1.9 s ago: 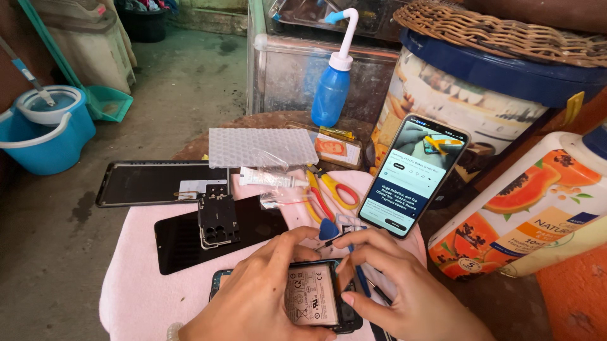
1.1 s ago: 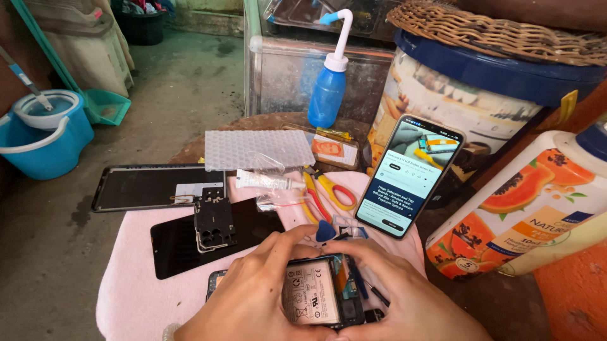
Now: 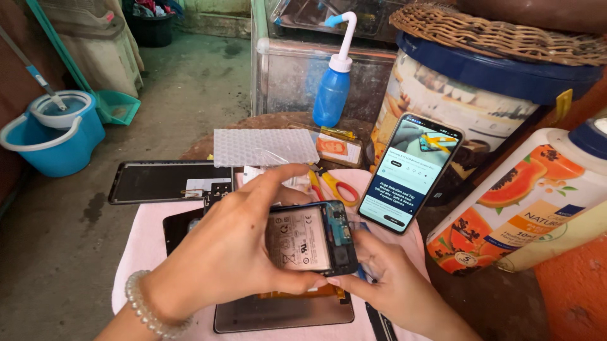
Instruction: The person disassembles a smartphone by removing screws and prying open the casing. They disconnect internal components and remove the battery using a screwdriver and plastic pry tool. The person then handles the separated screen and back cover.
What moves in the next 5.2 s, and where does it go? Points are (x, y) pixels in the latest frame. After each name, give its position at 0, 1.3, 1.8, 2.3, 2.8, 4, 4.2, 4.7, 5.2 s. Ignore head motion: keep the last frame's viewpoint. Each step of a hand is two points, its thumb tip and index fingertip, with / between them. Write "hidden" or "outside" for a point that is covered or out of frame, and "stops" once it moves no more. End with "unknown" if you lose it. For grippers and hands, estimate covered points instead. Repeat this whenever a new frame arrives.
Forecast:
phone chassis with battery: (273, 242) (281, 288) (282, 286) (276, 286) (248, 274) (257, 285) (257, 287) (244, 284) (252, 284)
left hand: (318, 285)/(310, 165) (317, 326)/(313, 227) (313, 324)/(310, 227) (316, 313)/(306, 223) (281, 236)/(289, 219) (273, 231)/(302, 262) (275, 229)/(304, 268) (278, 272)/(291, 234) (289, 327)/(295, 229)
right hand: (336, 282)/(332, 245) (382, 203)/(400, 188) (389, 196)/(408, 178) (385, 223)/(384, 203) (360, 250)/(352, 232) (315, 308)/(320, 209) (316, 309)/(322, 210) (327, 299)/(344, 195) (337, 298)/(342, 205)

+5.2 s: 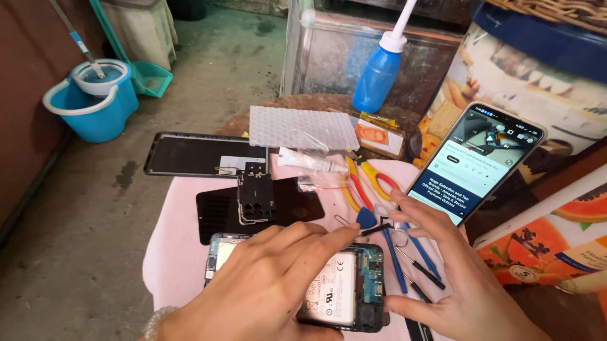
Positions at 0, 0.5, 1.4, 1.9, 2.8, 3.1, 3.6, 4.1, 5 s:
phone chassis with battery: (296, 282) (295, 287) (290, 283) (303, 281) (293, 281) (294, 281) (290, 284) (274, 290) (287, 290)
left hand: (334, 336)/(350, 226) (321, 298)/(343, 242) (326, 281)/(345, 246) (335, 287)/(348, 261) (337, 281)/(350, 254) (329, 282)/(348, 250) (322, 286)/(341, 242) (300, 292)/(319, 242) (265, 280)/(267, 204)
right hand: (383, 305)/(399, 202) (396, 280)/(398, 239) (406, 286)/(402, 273) (407, 279)/(405, 272) (404, 305)/(392, 290) (409, 289)/(412, 285) (395, 278)/(398, 247) (399, 256)/(405, 250) (324, 203)/(323, 185)

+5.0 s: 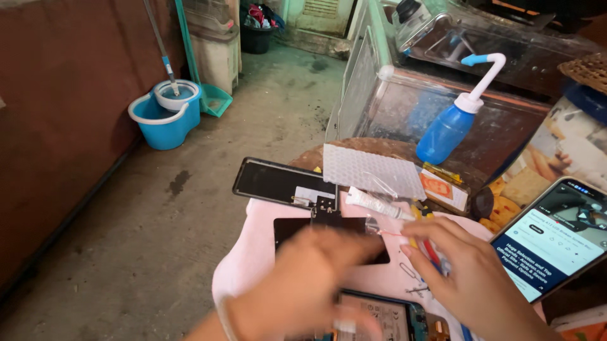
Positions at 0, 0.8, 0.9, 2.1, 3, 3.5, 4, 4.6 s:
metal-backed display panel with orange flex cable: (436, 330) (436, 330) (436, 330) (436, 330) (436, 330) outside (431, 323) (469, 273)
glossy black phone screen: (331, 239) (333, 246) (334, 247) (376, 281) (374, 318) (379, 339) (382, 338) outside
black motherboard cover with camera cutouts: (325, 216) (336, 232) (333, 233) (370, 244) stops
left hand: (358, 314)/(365, 243) (322, 276)/(318, 211) (319, 276)/(318, 211) (365, 329)/(358, 257) outside/(363, 284) outside/(366, 301) outside/(369, 299) outside/(373, 306)
right hand: (410, 250)/(408, 233) (357, 265)/(350, 226) (354, 264)/(345, 232) (427, 334)/(411, 250) outside/(462, 286) outside/(461, 279) outside/(476, 296) (510, 325)/(588, 326)

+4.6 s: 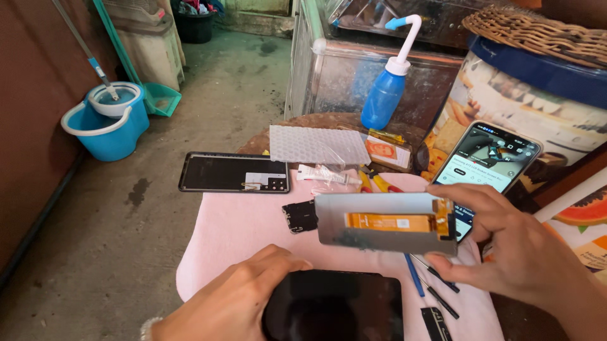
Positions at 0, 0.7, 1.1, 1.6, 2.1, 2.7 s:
metal-backed display panel with orange flex cable: (384, 223) (299, 156) (296, 170) (296, 169) (297, 176) (297, 176)
glossy black phone screen: (332, 308) (343, 298) (339, 293) (339, 293) (344, 274) (364, 249)
left hand: (290, 319)/(307, 270) (304, 334)/(316, 255) (303, 332)/(313, 256) (300, 329)/(312, 256) (308, 321)/(305, 254) (334, 273)/(328, 249)
right hand: (432, 262)/(487, 250) (328, 183)/(366, 146) (326, 198)/(349, 159) (344, 202)/(353, 171) (391, 316)/(376, 255) (432, 273)/(403, 234)

